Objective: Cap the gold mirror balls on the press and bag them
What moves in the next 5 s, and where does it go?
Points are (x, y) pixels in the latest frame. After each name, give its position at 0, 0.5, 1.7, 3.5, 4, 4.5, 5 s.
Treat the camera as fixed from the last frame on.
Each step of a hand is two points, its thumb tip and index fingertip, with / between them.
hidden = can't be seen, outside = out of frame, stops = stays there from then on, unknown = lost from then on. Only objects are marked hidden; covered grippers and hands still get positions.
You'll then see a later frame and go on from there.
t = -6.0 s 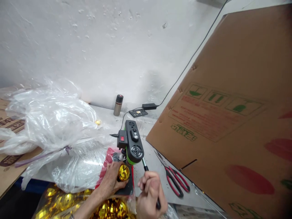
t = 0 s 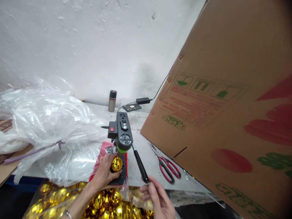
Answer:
black-handled press lever: (141, 165) (139, 169) (134, 170) (140, 167) (139, 169) stops
right hand: (149, 181)/(147, 171) (137, 169)/(131, 171) (136, 171)/(127, 178) (137, 162)/(132, 167) (107, 132)/(110, 133) (110, 131)/(113, 135) (111, 129)/(113, 133)

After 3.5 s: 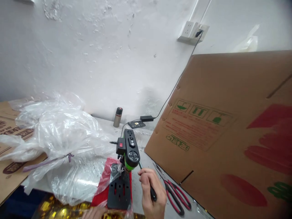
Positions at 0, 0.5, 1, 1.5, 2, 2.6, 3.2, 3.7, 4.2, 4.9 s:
clear plastic bag of gold balls: (91, 210) (93, 218) outside outside outside outside (99, 216) (98, 217) (98, 216) outside
right hand: (146, 179)/(141, 184) (118, 148)/(120, 148) (119, 146)/(122, 151) (120, 145)/(122, 149) (119, 147)/(121, 149) (141, 144)/(138, 145) (124, 176)/(122, 176) (126, 176)/(123, 176) (126, 174)/(123, 177) (128, 176)/(124, 177)

